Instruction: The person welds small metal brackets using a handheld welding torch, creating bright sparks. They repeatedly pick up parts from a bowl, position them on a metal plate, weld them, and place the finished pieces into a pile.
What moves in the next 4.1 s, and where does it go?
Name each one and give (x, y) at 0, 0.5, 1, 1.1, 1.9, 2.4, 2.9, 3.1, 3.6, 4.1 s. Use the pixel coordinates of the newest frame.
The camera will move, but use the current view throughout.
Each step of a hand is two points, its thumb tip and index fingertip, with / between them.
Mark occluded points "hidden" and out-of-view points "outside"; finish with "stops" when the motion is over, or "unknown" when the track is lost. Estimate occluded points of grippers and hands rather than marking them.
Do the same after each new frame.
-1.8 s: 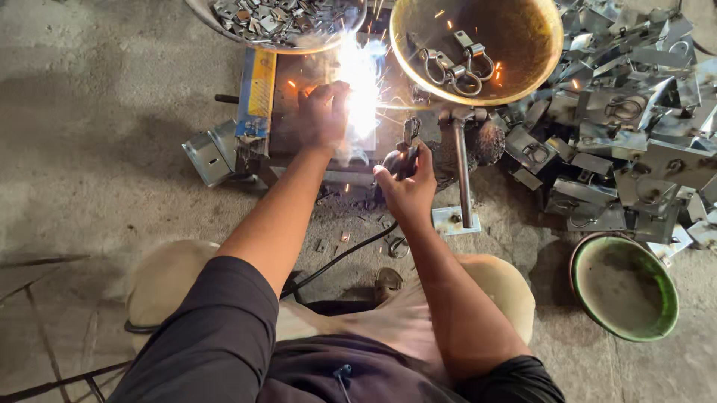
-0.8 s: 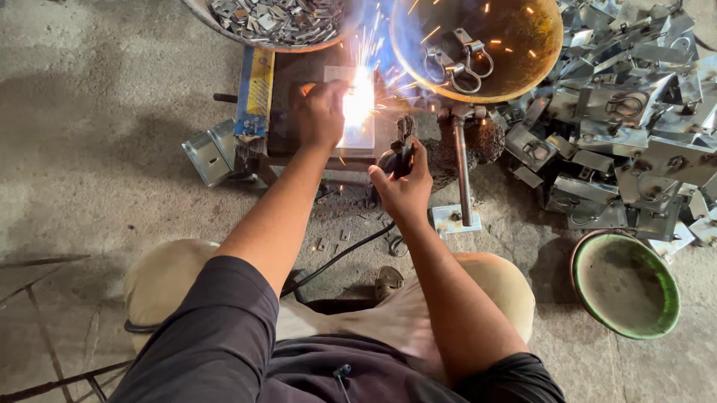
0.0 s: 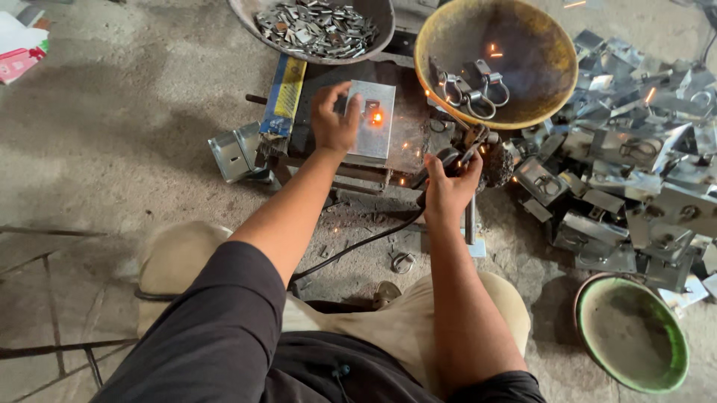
black welding electrode holder: (457, 163) (465, 159) (474, 166) (475, 166) (415, 169) (407, 168) (409, 168) (411, 170) (413, 169) (436, 148)
rectangular metal box plate with ring latch: (370, 120) (368, 115) (368, 124) (370, 120) (359, 134) stops
left hand: (357, 98)/(349, 87) (388, 157)/(343, 123) (322, 151)/(380, 162) (322, 151)/(375, 158) (315, 163)/(319, 108) (312, 160)/(317, 105) (312, 160)/(316, 105) (314, 160)/(318, 104) (317, 160)/(322, 105) (340, 154)/(337, 131)
right hand: (432, 156)/(458, 147) (448, 151)/(471, 143) (463, 155)/(486, 146) (464, 156)/(486, 147) (394, 172)/(417, 155) (388, 173)/(405, 159) (391, 173)/(403, 163) (394, 174)/(405, 162) (392, 172)/(405, 167) (422, 154)/(451, 131)

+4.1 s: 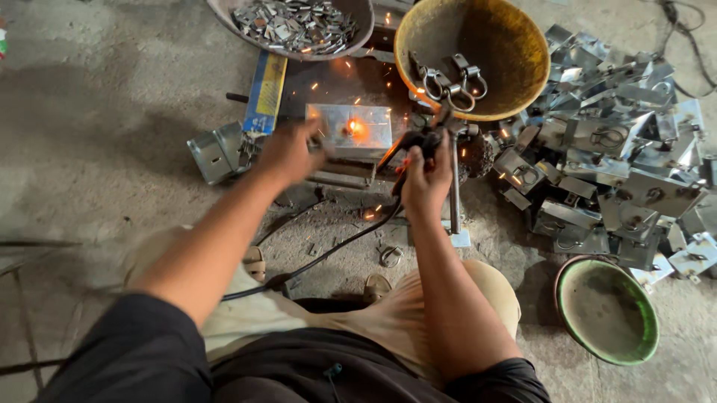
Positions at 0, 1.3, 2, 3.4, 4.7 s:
black welding electrode holder: (423, 143) (324, 171) (327, 170) (339, 178) (437, 166)
left hand: (328, 152)/(324, 129) (337, 226)/(338, 208) (338, 226)/(339, 207) (331, 221)/(333, 206) (292, 51)/(295, 46)
right hand: (410, 149)/(437, 126) (326, 187)/(330, 161) (329, 187)/(333, 161) (333, 170)/(335, 147) (451, 154)/(452, 139)

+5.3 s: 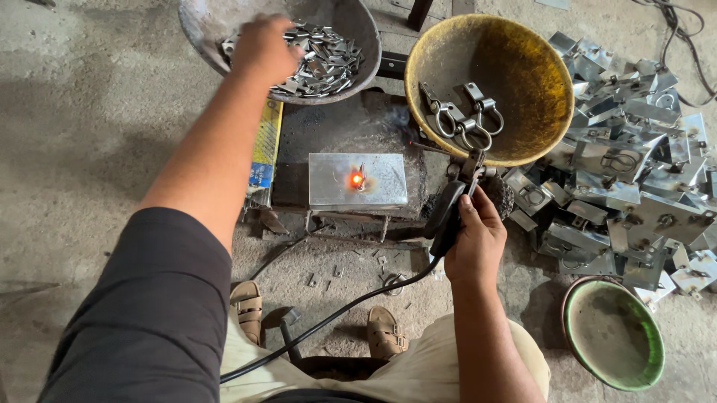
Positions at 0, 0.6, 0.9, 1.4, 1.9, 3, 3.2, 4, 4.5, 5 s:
black welding electrode holder: (454, 208) (448, 211) (448, 210) (453, 210) (451, 208) (378, 213) (329, 228) (333, 212) (416, 197) (365, 216)
small metal tab with hole: hidden hidden hidden hidden (317, 66) (282, 152) (272, 159) (281, 159) (315, 175) (318, 181)
left hand: (302, 55)/(291, 29) (318, 79)/(323, 71) (305, 82)/(312, 76) (303, 44)/(308, 37) (317, 43)/(316, 53) (263, 154)/(273, 156) (258, 160)/(259, 151) (269, 166)/(272, 167) (310, 183)/(309, 191) (314, 185)/(311, 195)
right hand: (467, 198)/(466, 180) (462, 201)/(462, 183) (463, 200)/(463, 183) (465, 201)/(464, 183) (466, 198)/(465, 181) (380, 220)/(391, 197) (336, 241)/(339, 214) (345, 228)/(344, 201) (390, 207)/(424, 177) (342, 236)/(376, 195)

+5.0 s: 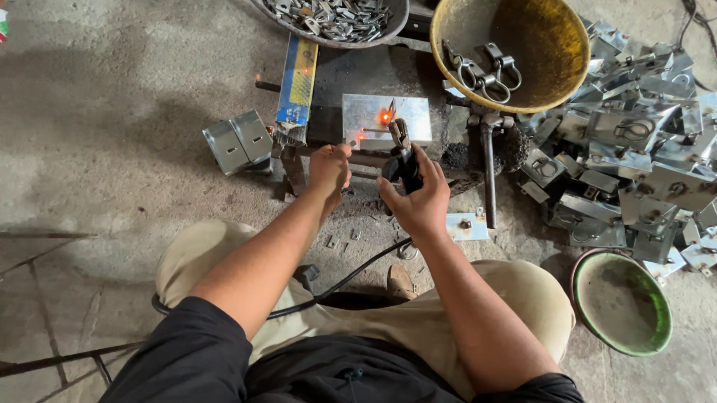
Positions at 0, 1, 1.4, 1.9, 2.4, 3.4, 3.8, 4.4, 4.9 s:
black welding electrode holder: (403, 163) (400, 163) (401, 165) (399, 166) (407, 162) (340, 172) stops
left hand: (349, 146)/(346, 156) (349, 145)/(351, 153) (348, 145)/(348, 157) (345, 145)/(350, 155) (349, 136)/(351, 154) (242, 100)/(256, 105) (243, 95)/(257, 102) stops
right hand: (382, 182)/(414, 145) (381, 183)/(412, 148) (380, 183)/(398, 155) (381, 183)/(402, 148) (384, 175)/(420, 142) (341, 192)/(343, 167) (342, 190)/(345, 166) stops

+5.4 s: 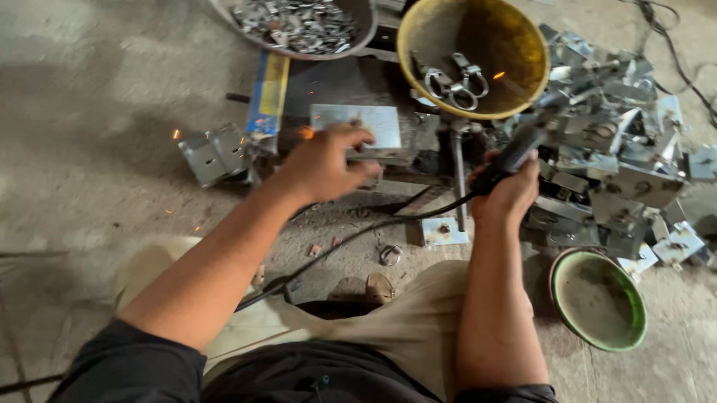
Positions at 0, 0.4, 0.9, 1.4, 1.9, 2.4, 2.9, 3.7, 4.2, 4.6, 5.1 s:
black welding electrode holder: (512, 154) (478, 157) (458, 159) (448, 160) (440, 161) (439, 146) (429, 144) (435, 138) (428, 146) (431, 142) (377, 169)
rectangular metal box plate with ring latch: (355, 128) (334, 128) (324, 111) (346, 103) (349, 105) (354, 125) (360, 124) stops
small metal tab with hole: hidden (319, 143) (306, 125) (366, 68) (374, 72) (387, 99) stops
small metal tab with hole: hidden hidden hidden hidden hidden hidden hidden (328, 159) (331, 145) stops
left hand: (378, 170)/(372, 143) (404, 144)/(420, 115) (357, 153)/(389, 126) (340, 167)/(341, 133) (322, 139)/(306, 71) (312, 159)/(315, 92) (322, 187)/(327, 170) (315, 155)/(314, 159) (315, 151)/(314, 147) (315, 151)/(319, 152) (324, 149)/(324, 160)
right hand: (537, 154)/(503, 148) (452, 169)/(494, 147) (440, 179)/(476, 155) (427, 181)/(464, 149) (422, 187)/(454, 160) (424, 168)/(453, 138) (412, 165)/(441, 133) (415, 159)/(449, 125) (409, 163)/(441, 129) (411, 172)/(447, 131) (367, 207)/(392, 157)

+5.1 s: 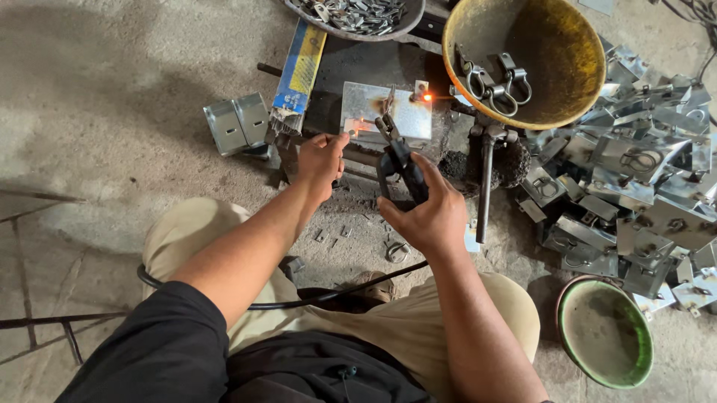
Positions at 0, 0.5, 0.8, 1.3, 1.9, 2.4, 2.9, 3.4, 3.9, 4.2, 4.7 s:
black welding electrode holder: (400, 165) (394, 166) (392, 165) (392, 166) (392, 166) (395, 170) (385, 158) (336, 173) (338, 168) stops
left hand: (347, 135)/(344, 146) (350, 137)/(346, 147) (349, 136)/(347, 146) (346, 140)/(346, 144) (346, 138)/(345, 145) (347, 142)/(345, 144) (352, 138)/(353, 148) (386, 208)/(393, 206) (382, 211)/(391, 207) (380, 211)/(390, 206) (378, 213)/(385, 205)
right hand: (383, 202)/(417, 154) (377, 201)/(411, 154) (377, 202)/(411, 155) (376, 201)/(409, 155) (376, 201)/(409, 155) (377, 202)/(409, 156) (392, 194)/(399, 153) (342, 209)/(334, 185) (341, 204)/(336, 176) stops

